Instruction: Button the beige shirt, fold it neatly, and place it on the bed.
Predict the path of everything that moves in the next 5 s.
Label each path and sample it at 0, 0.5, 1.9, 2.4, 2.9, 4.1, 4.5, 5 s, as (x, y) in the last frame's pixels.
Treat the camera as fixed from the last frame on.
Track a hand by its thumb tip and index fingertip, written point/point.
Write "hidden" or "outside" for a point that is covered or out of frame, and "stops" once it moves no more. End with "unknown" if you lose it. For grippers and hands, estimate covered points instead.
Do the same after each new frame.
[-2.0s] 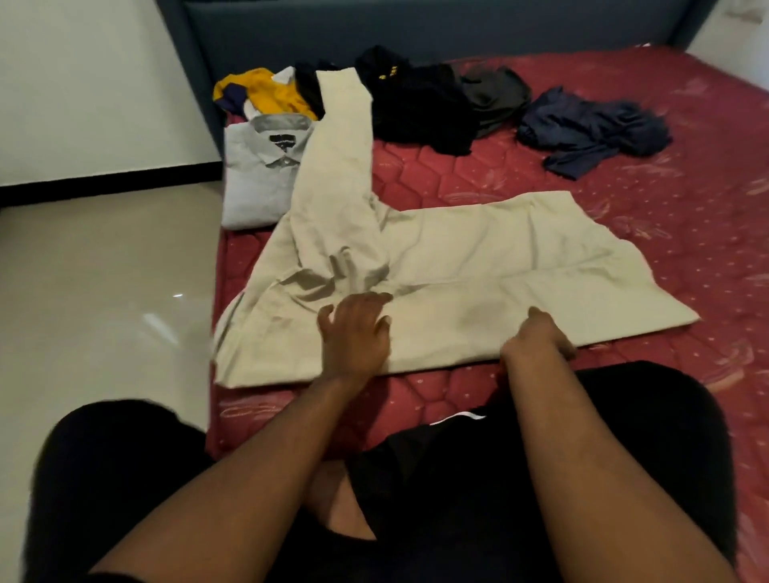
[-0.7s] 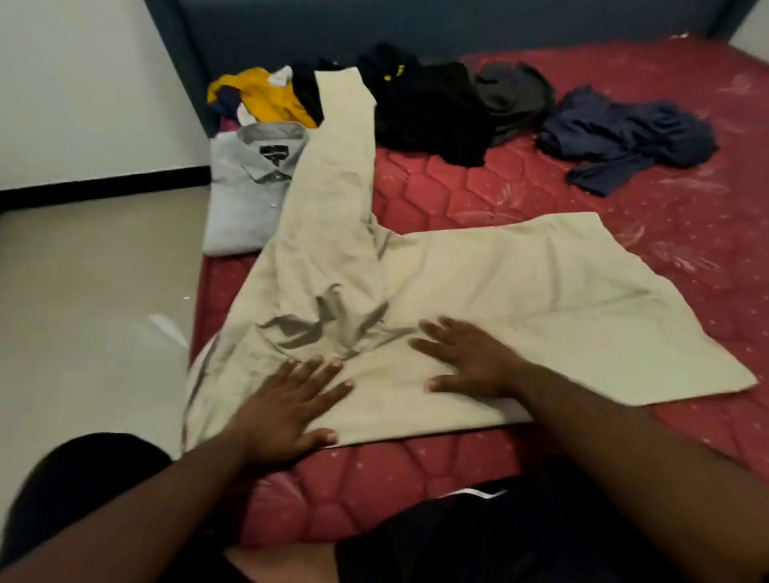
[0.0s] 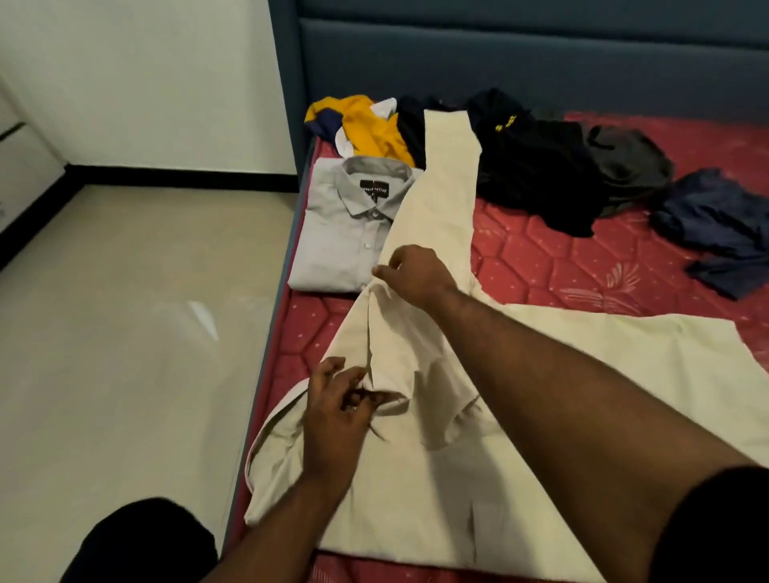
beige button-up shirt: (481, 421) (444, 420) (540, 435) (542, 436) (530, 430) (538, 463) (537, 452) (531, 408)
left hand: (370, 397)/(365, 373) (372, 396)/(367, 396) (376, 484)/(397, 453) (387, 535)/(402, 504) (398, 549)/(406, 512) (292, 536)/(309, 496) (308, 500)/(316, 438) (551, 499)/(523, 433)
right hand: (375, 267)/(391, 271) (393, 260)/(403, 256) outside outside outside (585, 569)/(628, 557) (506, 496)/(546, 445) (566, 484)/(570, 417)

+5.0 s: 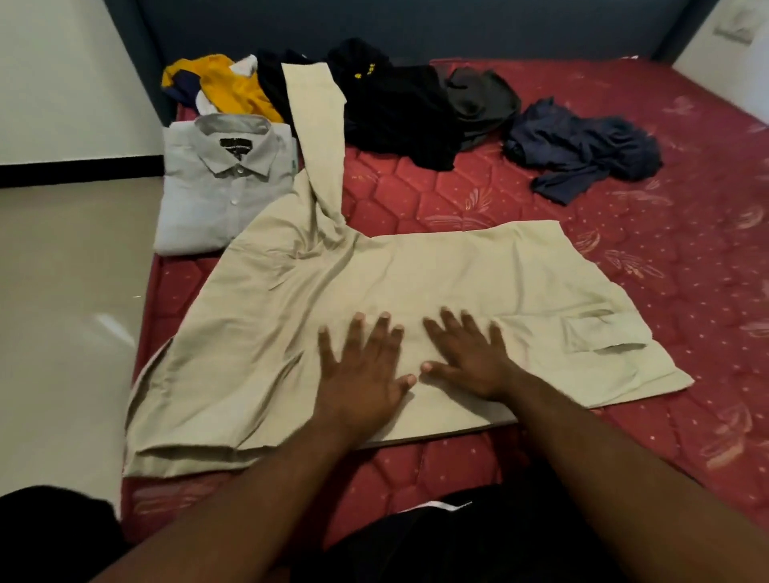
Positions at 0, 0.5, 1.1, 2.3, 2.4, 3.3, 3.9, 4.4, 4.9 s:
beige button-up shirt: (390, 315) (413, 317) (392, 328) (379, 328) (380, 327) (365, 369) (398, 348) (407, 367) (392, 371)
left hand: (409, 381)/(389, 337) (433, 379)/(409, 330) (320, 420)/(297, 364) (348, 259)/(360, 235) (343, 252)/(348, 227) (440, 380)/(427, 369) (520, 349)/(510, 307) (206, 323)/(194, 310) (221, 325)/(209, 303)
right hand: (421, 366)/(428, 317) (547, 367)/(544, 316) (530, 377)/(518, 319) (488, 233)/(483, 228) (509, 241)/(504, 236) (618, 330)/(603, 309) (532, 298)/(549, 269) (339, 297)/(354, 293) (431, 346)/(446, 328)

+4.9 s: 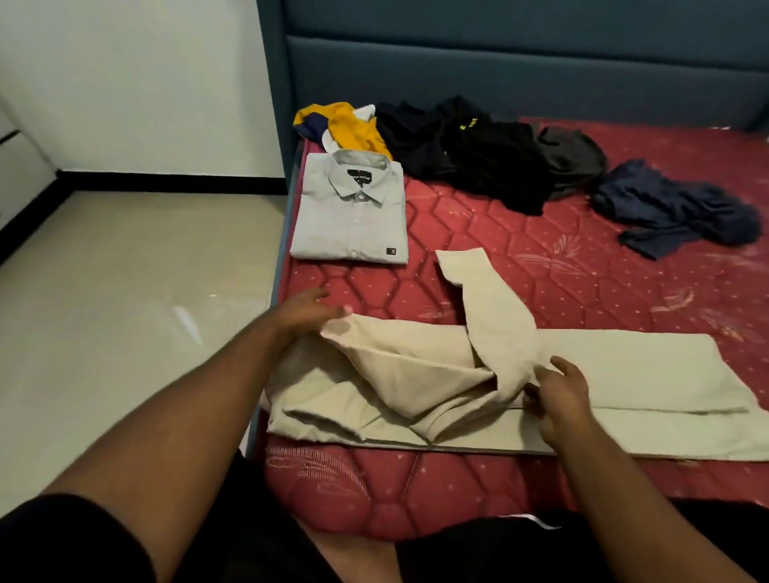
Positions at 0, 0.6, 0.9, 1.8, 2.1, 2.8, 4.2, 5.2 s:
beige button-up shirt: (493, 385) (505, 388) (512, 390) (452, 376) (479, 376) (476, 367) (522, 387) (509, 384)
left hand: (348, 321)/(333, 301) (421, 384)/(406, 370) (395, 372)/(397, 363) (578, 369)/(574, 341) (612, 398)/(597, 355) (621, 410)/(614, 368) (357, 319)/(346, 288) (341, 327)/(340, 305)
right hand: (532, 368)/(545, 355) (479, 324)/(479, 309) (642, 382)/(649, 360) (678, 354)/(701, 361) (653, 345)/(682, 354) (706, 355)/(738, 364) (442, 444)/(446, 426) (436, 324)/(438, 318)

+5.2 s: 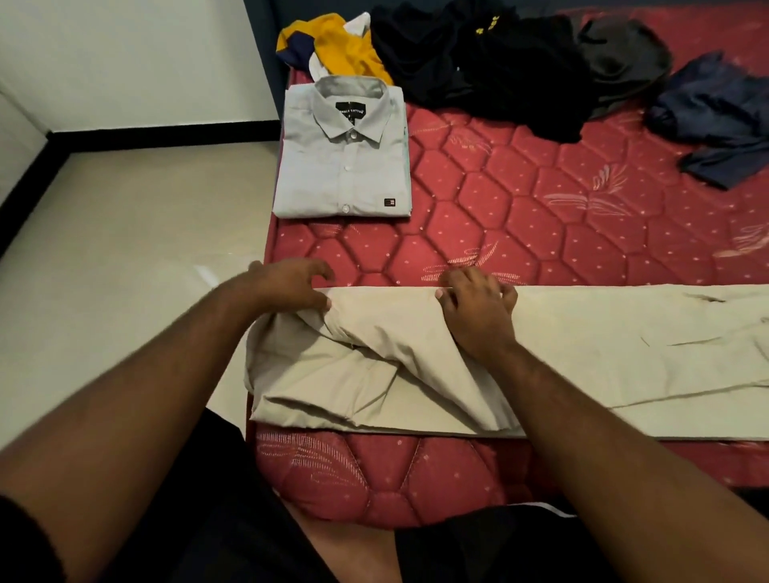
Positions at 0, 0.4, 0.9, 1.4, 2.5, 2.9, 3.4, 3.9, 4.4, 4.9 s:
beige button-up shirt: (529, 358) (515, 359) (476, 357) (503, 356) (520, 356) (511, 361) (487, 358) (508, 355) (453, 358) (466, 350)
left hand: (331, 300)/(331, 273) (511, 356)/(479, 298) (606, 372)/(582, 312) (522, 389)/(491, 329) (520, 340)/(473, 277) (519, 350)/(481, 292) (632, 339)/(610, 286) (746, 374)/(733, 322) (613, 301)/(644, 319) (666, 357)/(640, 311)
right hand: (442, 289)/(446, 282) (542, 327)/(551, 290) (684, 315)/(692, 283) (711, 307)/(745, 277) (690, 311)/(749, 294) (637, 332)/(649, 294) (706, 327)/(716, 288) (758, 319)/outside (657, 308)/(667, 295) (712, 341)/(713, 352)

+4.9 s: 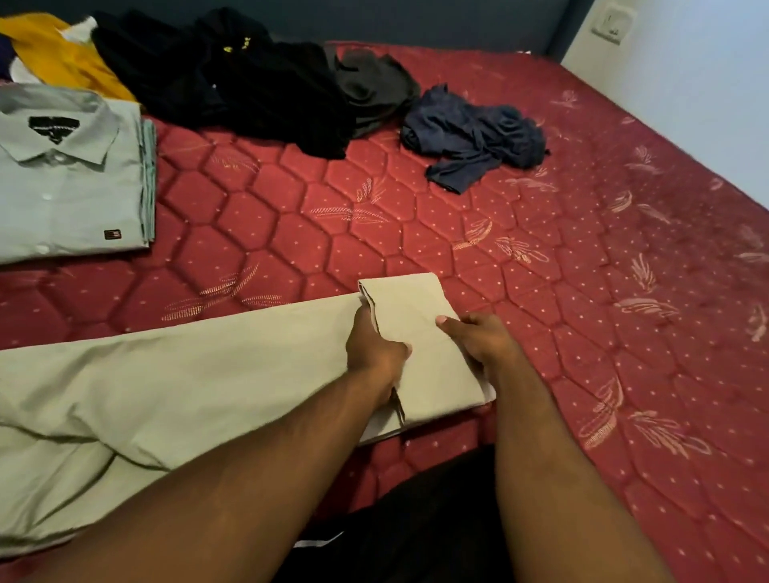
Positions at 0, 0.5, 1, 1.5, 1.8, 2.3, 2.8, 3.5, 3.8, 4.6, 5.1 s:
beige button-up shirt: (216, 391) (280, 373) (187, 379) (159, 397) (179, 397) (166, 398) (174, 403) (182, 401) (179, 408) (181, 396) (173, 408)
left hand: (409, 347)/(386, 309) (404, 290)/(419, 289) (100, 356)/(107, 344) (27, 390)/(11, 350) (25, 400)/(27, 372) (33, 341)/(43, 358) (125, 399)/(116, 347) (280, 402)/(265, 342) (299, 429)/(289, 366) (293, 295)/(288, 280) (311, 388)/(313, 344)
right hand: (440, 325)/(443, 334) (461, 281)/(471, 268) (247, 347)/(205, 350) (207, 426)/(256, 347) (210, 358)/(252, 311) outside/(20, 314) (184, 398)/(219, 341) (295, 288)/(289, 272) (274, 313)/(264, 308) (338, 424)/(337, 400) (328, 456)/(342, 403)

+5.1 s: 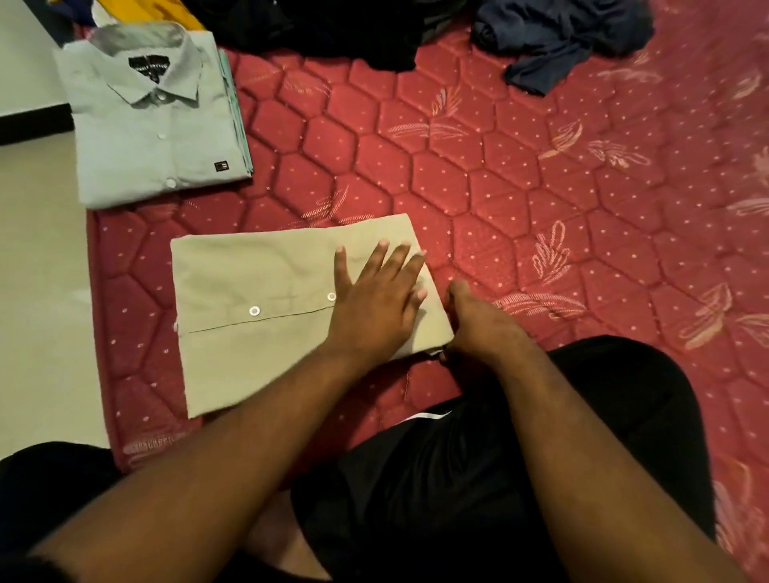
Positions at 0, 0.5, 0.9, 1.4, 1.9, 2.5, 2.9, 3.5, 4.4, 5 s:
beige button-up shirt: (306, 310) (304, 308) (308, 306) (317, 301) (305, 241) (296, 280) (301, 284) (309, 287) (281, 335) (142, 110)
left hand: (424, 290)/(417, 253) (408, 348)/(402, 321) (377, 365)/(370, 341) (202, 299)/(187, 296) (193, 250)/(202, 210) (177, 333)/(188, 298) (228, 333)/(209, 351) (180, 320)/(170, 313) (192, 300)/(168, 281) (50, 41)/(13, 11)
right hand: (437, 351)/(446, 306) (439, 325)/(444, 318) (458, 348)/(442, 337) (407, 273)/(416, 245) (418, 221)/(403, 186) (364, 289)/(366, 263) (298, 324)/(308, 259) (343, 291)/(375, 238) (301, 295)/(302, 299) (178, 87)/(180, 70)

